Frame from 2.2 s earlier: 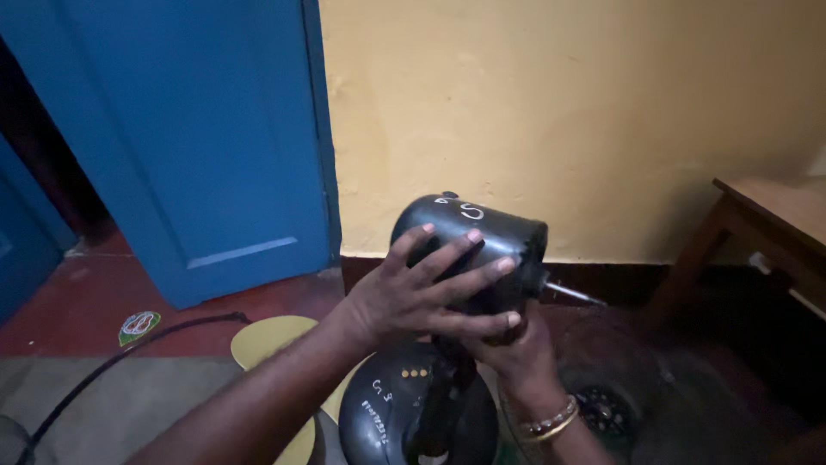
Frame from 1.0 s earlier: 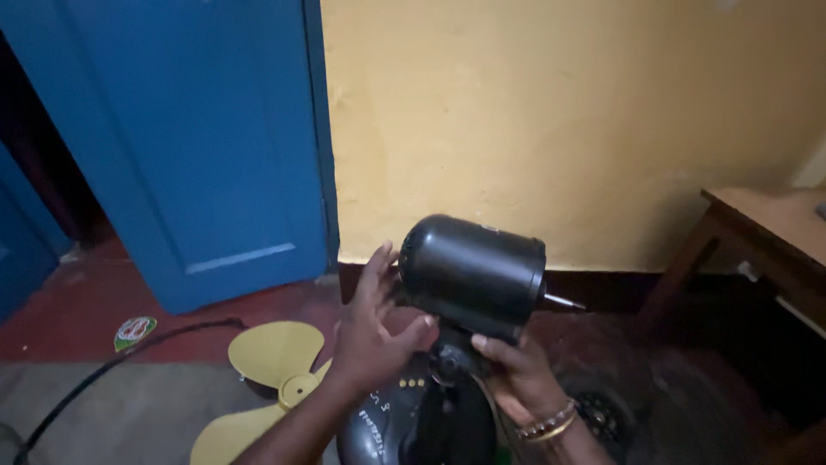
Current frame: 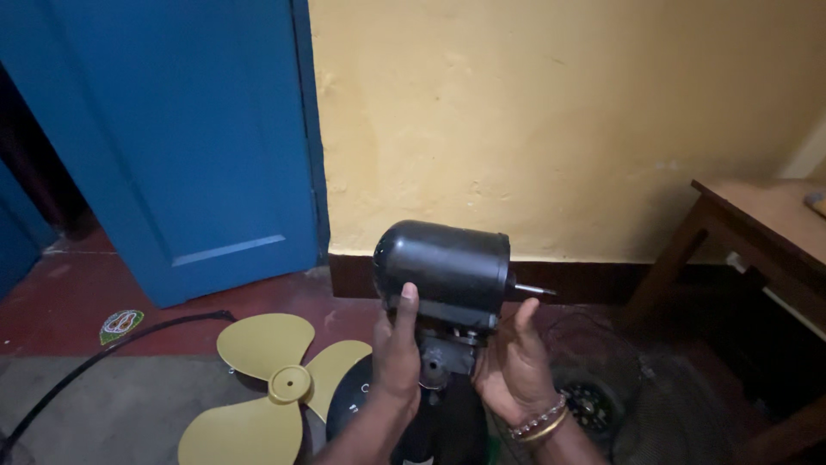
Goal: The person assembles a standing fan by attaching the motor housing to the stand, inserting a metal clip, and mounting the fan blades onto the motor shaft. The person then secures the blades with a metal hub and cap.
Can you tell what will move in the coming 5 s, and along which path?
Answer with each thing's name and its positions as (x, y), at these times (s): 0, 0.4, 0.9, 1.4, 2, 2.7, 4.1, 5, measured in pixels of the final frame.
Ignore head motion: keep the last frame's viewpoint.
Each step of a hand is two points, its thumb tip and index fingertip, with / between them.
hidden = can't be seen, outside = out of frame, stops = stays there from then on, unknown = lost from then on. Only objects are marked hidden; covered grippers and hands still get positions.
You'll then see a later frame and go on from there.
black fan motor housing: (443, 270) (444, 269) (462, 266) (463, 269) (471, 272) (452, 295) (383, 280) (388, 282)
left hand: (406, 288)/(425, 281) (400, 288)/(421, 275) (416, 280)/(430, 273) (423, 284)/(431, 284) (413, 287)/(409, 263) (440, 380)/(448, 330) (339, 325)/(390, 279) (339, 327)/(394, 276)
right hand: (534, 300)/(460, 289) (510, 300)/(464, 295) (530, 296)/(469, 292) (532, 302)/(469, 291) (514, 347)/(485, 310) (455, 363)/(502, 323) (548, 435)/(549, 428) (473, 375)/(481, 358)

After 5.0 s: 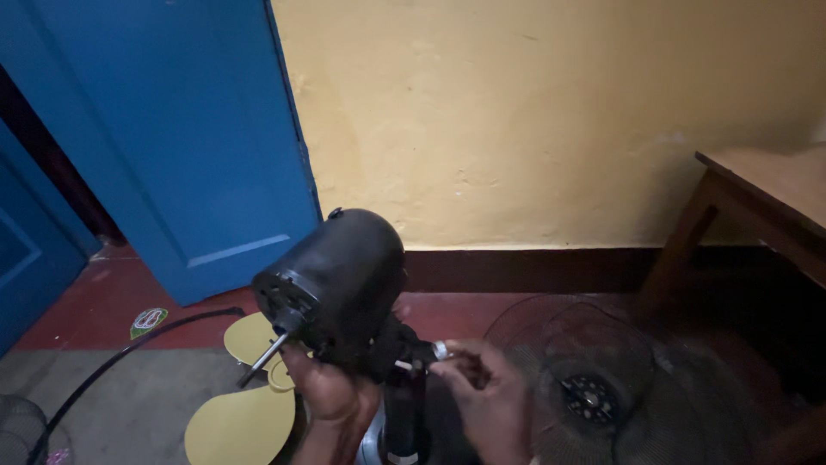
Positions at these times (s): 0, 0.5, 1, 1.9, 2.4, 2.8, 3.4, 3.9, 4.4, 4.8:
coiled metal spring clip: (440, 350) (412, 348) (411, 349) (428, 329) (416, 353) (419, 345) (413, 355) stops
left hand: (276, 324)/(343, 273) (278, 329)/(354, 282) (281, 327)/(370, 281) (276, 333)/(355, 281) (279, 332)/(367, 284) (278, 337)/(364, 284) (283, 332)/(362, 286) (280, 330)/(368, 283) (282, 333)/(366, 289) (287, 339)/(357, 294)
right hand: (438, 370)/(450, 353) (421, 365)/(416, 350) (425, 369)/(416, 351) (443, 351)/(434, 331) (433, 360)/(427, 349) (438, 356)/(432, 345) (432, 356)/(422, 345) (443, 352)/(443, 341) (437, 364)/(433, 356) (428, 362)/(432, 352)

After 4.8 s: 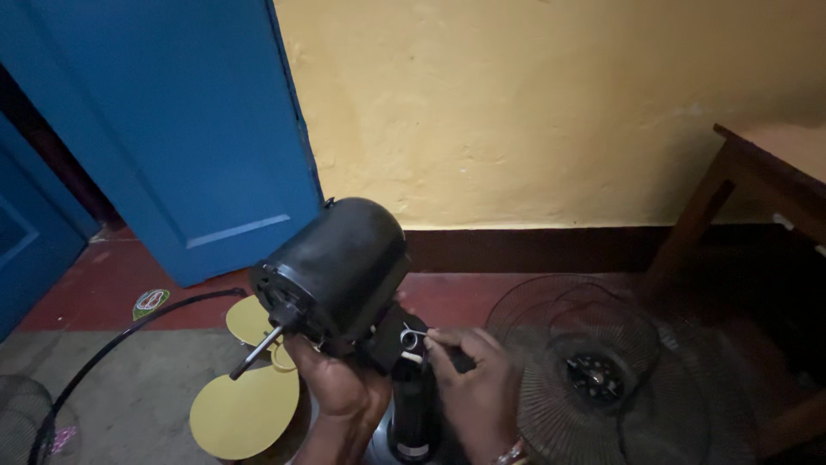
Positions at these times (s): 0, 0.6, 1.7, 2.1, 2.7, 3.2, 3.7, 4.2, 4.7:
black fan motor housing: (332, 271) (334, 265) (337, 269) (346, 263) (357, 265) (363, 264) (355, 265) stops
left hand: (281, 320)/(354, 273) (282, 316)/(350, 271) (286, 312)/(358, 270) (288, 305)/(362, 269) (291, 309)/(373, 272) (291, 312)/(372, 277) stops
right hand: (429, 342)/(433, 332) (403, 368)/(430, 343) (430, 344)/(418, 323) (428, 344)/(407, 341) (419, 341)/(405, 331) (417, 339)/(409, 335) (442, 327)/(417, 336) (428, 342)/(409, 340) (434, 340)/(413, 333)

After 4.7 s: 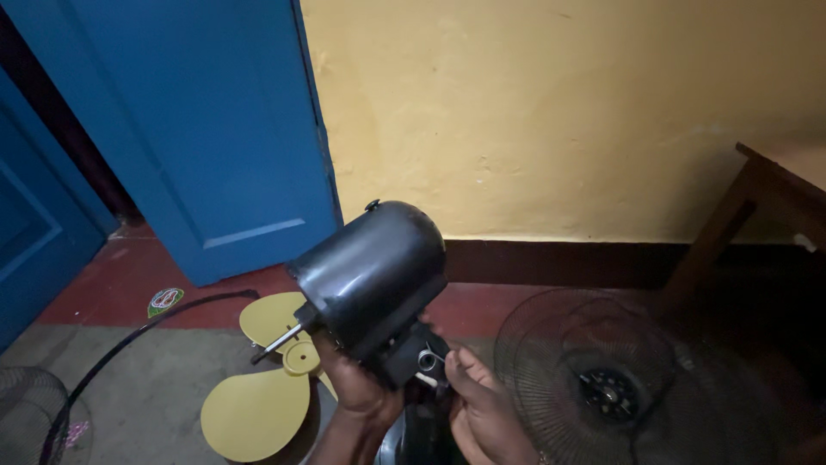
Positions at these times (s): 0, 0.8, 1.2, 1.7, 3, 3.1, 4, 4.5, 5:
black fan motor housing: (372, 274) (365, 278) (364, 276) (376, 270) (389, 259) (385, 262) (381, 260) (377, 254) (425, 264)
black fan stand with round base: (423, 433) (423, 433) (423, 433) (423, 433) (423, 433) (423, 433) (423, 433) (422, 409) (405, 419)
left hand: (306, 319)/(398, 289) (297, 331)/(395, 288) (300, 327)/(386, 282) (304, 312)/(396, 279) (338, 304)/(379, 282) (339, 302)/(379, 281) (324, 291)/(369, 264) (320, 298)/(367, 269) (349, 292)/(400, 287)
right hand: (451, 353)/(429, 345) (452, 351)/(428, 341) (451, 352)/(430, 345) (450, 352)/(431, 339) (446, 345)/(421, 340) (447, 349)/(427, 334) (440, 376)/(425, 337) (409, 431)/(422, 353) (419, 370)/(421, 327)

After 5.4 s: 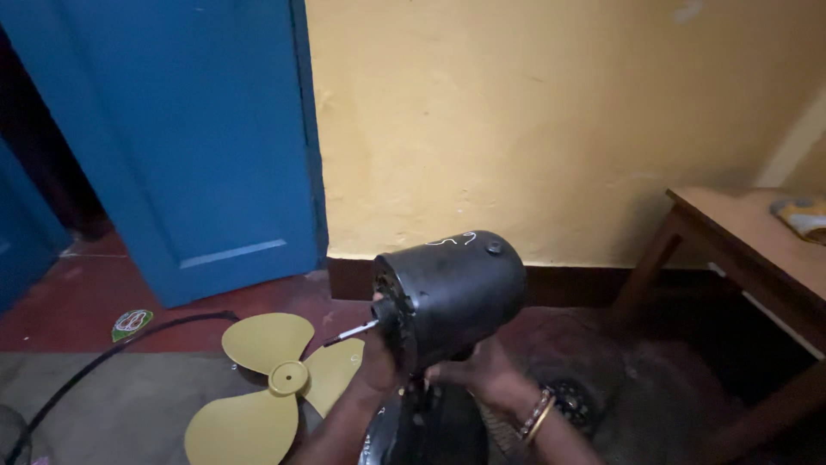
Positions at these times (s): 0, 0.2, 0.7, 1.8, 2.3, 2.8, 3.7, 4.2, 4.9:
black fan motor housing: (448, 293) (457, 302) (500, 298) (498, 284) (492, 290) (476, 283) (470, 286) (450, 286) (449, 294)
black fan stand with round base: (423, 426) (423, 426) (423, 426) (372, 428) (374, 429) (368, 421) (398, 427) (398, 427) (404, 441)
left hand: (375, 302)/(428, 297) (414, 291)/(435, 287) (420, 359)/(433, 338) (467, 412)/(416, 382) (466, 414)/(413, 373) (458, 388)/(402, 348) (420, 354)/(362, 273) (439, 317)/(388, 249) (431, 330)/(403, 273)
right hand: (430, 375)/(432, 330) (439, 368)/(441, 340) (458, 355)/(458, 333) (441, 336)/(435, 305) (439, 357)/(422, 308) (432, 349)/(415, 304) (439, 349)/(426, 311) (428, 386)/(429, 333) (397, 382)/(443, 332)

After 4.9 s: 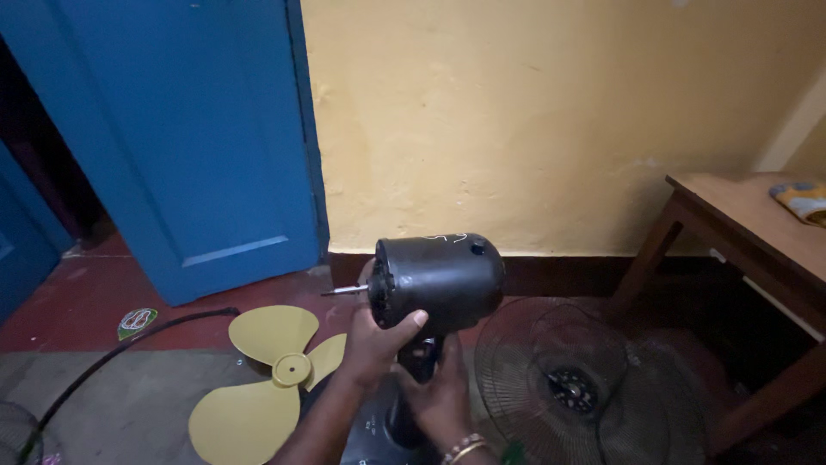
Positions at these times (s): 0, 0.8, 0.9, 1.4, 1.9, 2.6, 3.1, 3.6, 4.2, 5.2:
black fan motor housing: (438, 282) (440, 280) (445, 279) (433, 280) (430, 280) (410, 288) (430, 288) (443, 294) (428, 294) (414, 290)
left hand: (420, 316)/(394, 264) (429, 335)/(389, 288) (433, 335)/(391, 286) (423, 341)/(412, 316) (424, 340)/(418, 321) (401, 351)/(397, 342) (403, 346)/(400, 330) (406, 352)/(403, 343) (401, 353)/(395, 334) (402, 354)/(403, 336)
right hand: (392, 367)/(435, 319) (393, 362)/(441, 329) (392, 359)/(441, 326) (398, 359)/(446, 335) (398, 363)/(445, 331) (397, 363)/(441, 325) (397, 364)/(446, 332) (453, 334)/(429, 336) (446, 340)/(423, 335) (429, 373)/(428, 335)

